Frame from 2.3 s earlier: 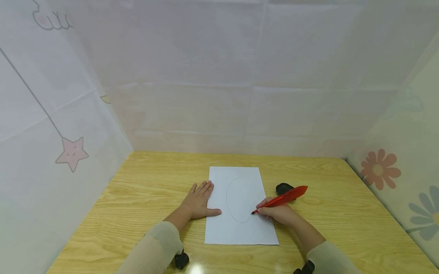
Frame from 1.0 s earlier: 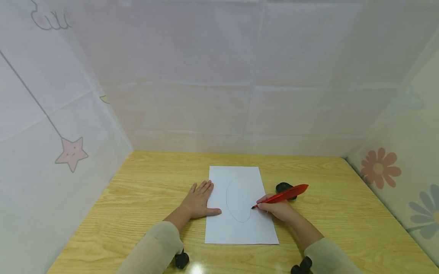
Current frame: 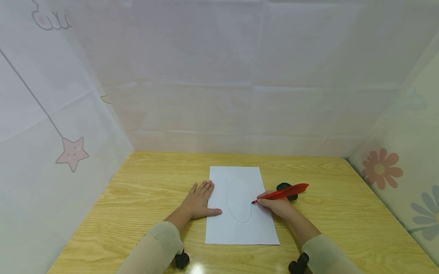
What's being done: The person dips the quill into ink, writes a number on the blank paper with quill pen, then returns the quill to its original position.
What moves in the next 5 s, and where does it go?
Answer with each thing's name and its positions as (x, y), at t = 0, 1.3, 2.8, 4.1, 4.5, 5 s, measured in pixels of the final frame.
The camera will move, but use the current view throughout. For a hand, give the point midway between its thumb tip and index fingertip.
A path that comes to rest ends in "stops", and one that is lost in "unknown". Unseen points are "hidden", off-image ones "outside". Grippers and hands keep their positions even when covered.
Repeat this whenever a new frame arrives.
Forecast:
red feather quill pen: (281, 193) (277, 189) (271, 186) (265, 184) (263, 184) (260, 183)
right hand: (262, 202) (260, 195) (254, 191) (249, 190) (247, 190) (244, 190)

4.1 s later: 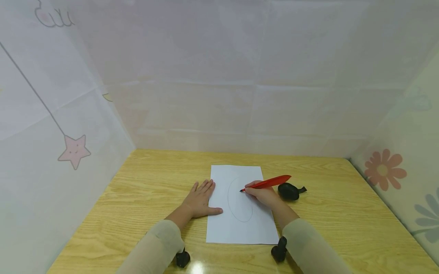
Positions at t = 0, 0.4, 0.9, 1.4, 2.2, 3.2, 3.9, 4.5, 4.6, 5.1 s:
red feather quill pen: (266, 183) (264, 183) (261, 183) (259, 183) (257, 183) (254, 184) (255, 184) (259, 185) (261, 184) (269, 182)
right hand: (250, 189) (248, 190) (245, 189) (244, 189) (242, 190) (238, 191) (239, 191) (242, 188) (244, 187) (251, 184)

